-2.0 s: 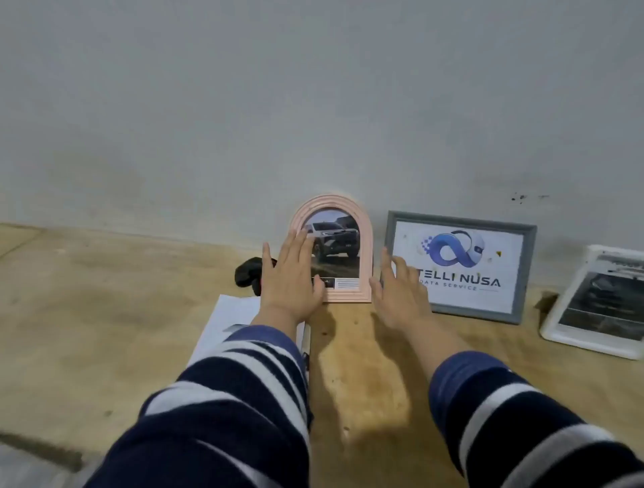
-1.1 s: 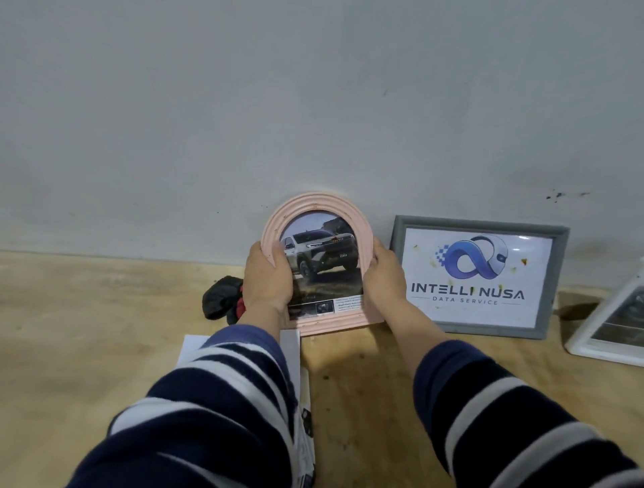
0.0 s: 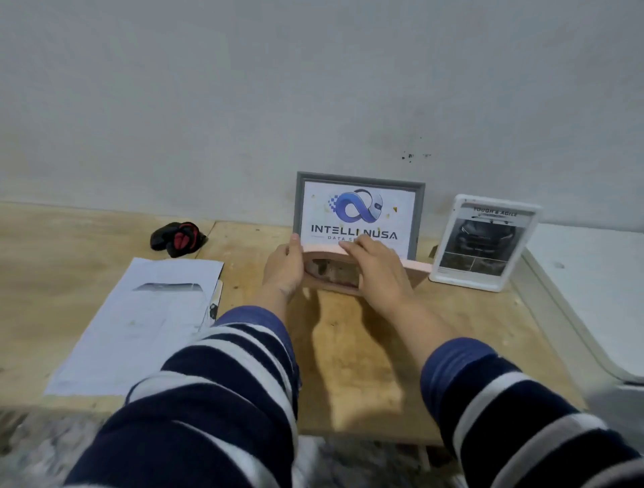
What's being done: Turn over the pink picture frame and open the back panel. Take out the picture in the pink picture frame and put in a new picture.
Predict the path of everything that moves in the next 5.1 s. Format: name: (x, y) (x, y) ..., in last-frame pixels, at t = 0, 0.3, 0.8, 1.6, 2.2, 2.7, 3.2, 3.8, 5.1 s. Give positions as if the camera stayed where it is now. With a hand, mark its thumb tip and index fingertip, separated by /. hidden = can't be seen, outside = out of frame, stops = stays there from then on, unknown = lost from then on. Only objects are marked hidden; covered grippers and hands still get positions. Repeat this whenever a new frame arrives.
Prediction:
pink arched picture frame: (357, 270) (355, 299) (354, 336) (347, 334) stops
brown back panel: hidden hidden (355, 336) (350, 334) (350, 334) (351, 331) (348, 326) (441, 336) (478, 366)
left hand: (291, 233)/(302, 251) (287, 272)/(295, 290) (298, 327)/(296, 335) (307, 344)/(292, 330) (318, 330)/(281, 332) (315, 316)/(279, 321) (295, 305)/(278, 301) (390, 304)/(382, 295) (443, 343)/(418, 333)
right hand: (366, 268)/(342, 239) (362, 313)/(339, 286) (361, 399)/(339, 384) (420, 365)/(409, 337) (422, 356)/(411, 333) (420, 355)/(412, 332) (420, 355)/(409, 332) (510, 369)/(498, 361) (539, 412)/(573, 395)

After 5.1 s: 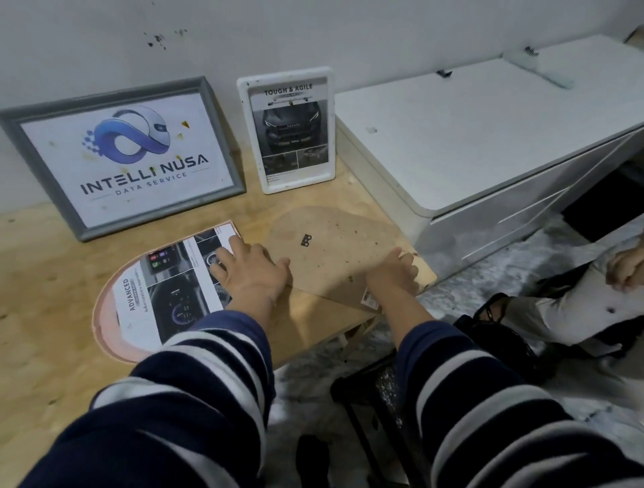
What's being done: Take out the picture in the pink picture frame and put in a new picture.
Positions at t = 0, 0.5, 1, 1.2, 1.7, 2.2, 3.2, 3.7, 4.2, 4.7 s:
car brochure picture with dashboard print: (179, 289) (179, 289) (179, 289) (176, 298) (168, 291) (174, 288) outside outside outside outside
left hand: (284, 255)/(261, 256) (173, 299)/(135, 291) (153, 320)/(115, 327) (152, 321)/(117, 327) (149, 322)/(117, 328) (150, 322)/(112, 324) outside outside outside outside
right hand: (380, 274)/(402, 245) (276, 278)/(272, 249) (223, 297)/(244, 265) (224, 296)/(240, 268) (222, 296)/(230, 267) (234, 274)/(236, 270) outside/(10, 326) outside outside outside

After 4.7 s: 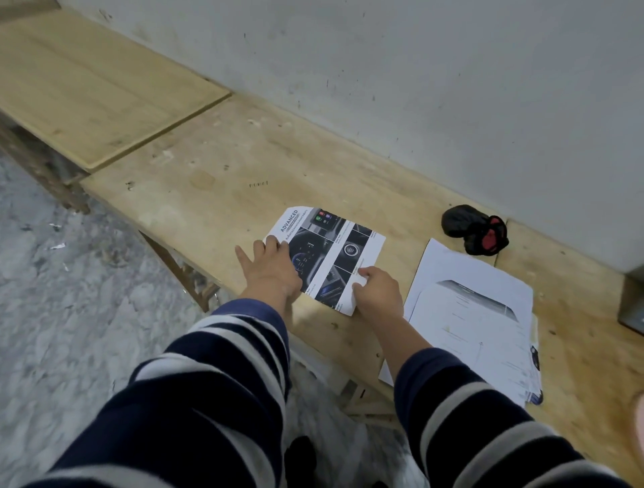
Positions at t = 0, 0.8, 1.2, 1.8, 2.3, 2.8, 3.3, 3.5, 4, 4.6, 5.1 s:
car brochure picture with dashboard print: (324, 258) (314, 247) stops
truck picture with white back: (468, 332) (468, 332) (468, 330) (546, 304) outside outside outside outside outside stops
left hand: (294, 271)/(285, 247) (431, 290)/(436, 277) (464, 287)/(453, 270) (497, 255)/(484, 242) (639, 358)/(606, 328) outside outside outside outside outside outside
right hand: (361, 283)/(361, 266) (480, 328)/(489, 315) (478, 341)/(489, 323) (589, 334)/(626, 341) outside outside outside outside outside outside outside

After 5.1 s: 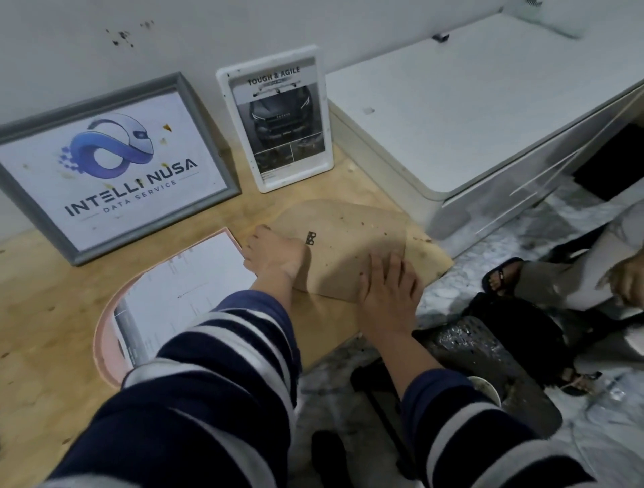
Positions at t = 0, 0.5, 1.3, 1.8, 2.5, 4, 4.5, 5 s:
brown back panel: (340, 250) (333, 242) (179, 283) (186, 303) (186, 309) stops
left hand: (285, 240)/(263, 230) (261, 218)/(250, 212) (127, 330)/(84, 323) (150, 361)/(84, 344) (152, 361)/(109, 353) (196, 324)/(159, 273) (196, 322)/(157, 275) (152, 362)/(121, 319)
right hand: (365, 276)/(376, 263) (365, 273)/(374, 249) (268, 271)/(250, 255) (276, 286)/(258, 259) (277, 294)/(258, 265) (239, 276)/(212, 238) (243, 288)/(215, 244) (195, 337)/(186, 279)

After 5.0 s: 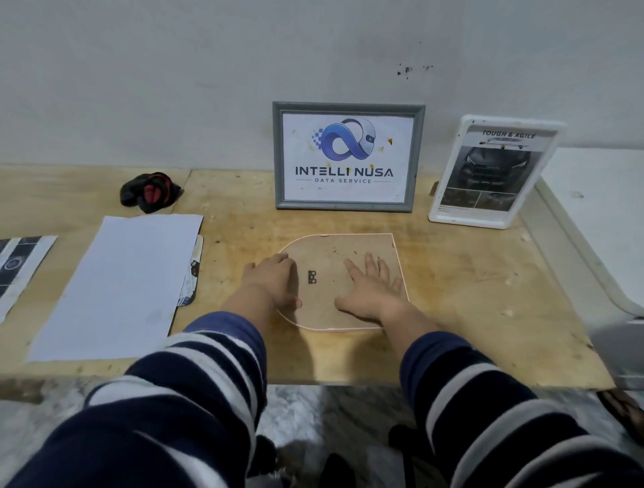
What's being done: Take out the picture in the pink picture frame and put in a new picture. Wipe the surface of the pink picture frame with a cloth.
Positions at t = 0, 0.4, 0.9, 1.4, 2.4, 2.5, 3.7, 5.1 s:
pink arched picture frame: (342, 282) (342, 282) (342, 282) (353, 246) (311, 253) (305, 258) (299, 264) (299, 264)
brown back panel: (342, 282) (342, 282) (342, 282) (353, 238) hidden hidden hidden hidden
truck picture with white back: hidden hidden hidden hidden (309, 249) (304, 255) (297, 254) (297, 254)
left hand: (300, 301)/(292, 259) (297, 299)/(290, 257) (297, 298)/(290, 260) (263, 209)/(286, 237) (251, 241)/(265, 245) (247, 244)/(257, 248) (234, 258)/(231, 250) (142, 247)/(146, 239)
right hand: (337, 302)/(348, 256) (313, 311)/(305, 307) (307, 323)/(305, 323) (323, 241)/(318, 246) (350, 218)/(348, 220) (351, 230)/(344, 229) (304, 258)/(312, 233) (163, 198)/(162, 184)

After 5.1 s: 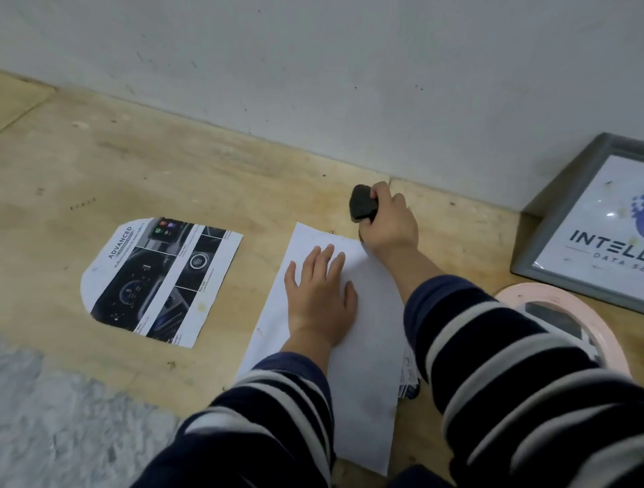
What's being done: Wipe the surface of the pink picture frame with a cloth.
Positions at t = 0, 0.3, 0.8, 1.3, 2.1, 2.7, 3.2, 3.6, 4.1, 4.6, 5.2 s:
black and red cloth: (366, 204) (448, 240) (596, 329) (601, 324) (542, 359) (539, 437) (589, 446) (540, 363) (537, 381) outside outside
left hand: (346, 285)/(338, 264) (345, 280)/(337, 249) (542, 448)/(489, 351) (552, 470)/(494, 353) (558, 471)/(501, 352) (561, 475)/(490, 352) (536, 480)/(476, 372) (534, 468)/(478, 370) (530, 461)/(476, 368) (516, 461)/(479, 374) (487, 429)/(484, 387)
right hand: (372, 220)/(373, 198) (451, 221)/(441, 203) (584, 294)/(567, 276) (595, 315)/(578, 285) (536, 336)/(497, 313) (520, 415)/(486, 397) (560, 407)/(532, 370) (530, 331)/(504, 305) (515, 357)/(494, 332) (533, 447)/(494, 417) (521, 463)/(502, 441)

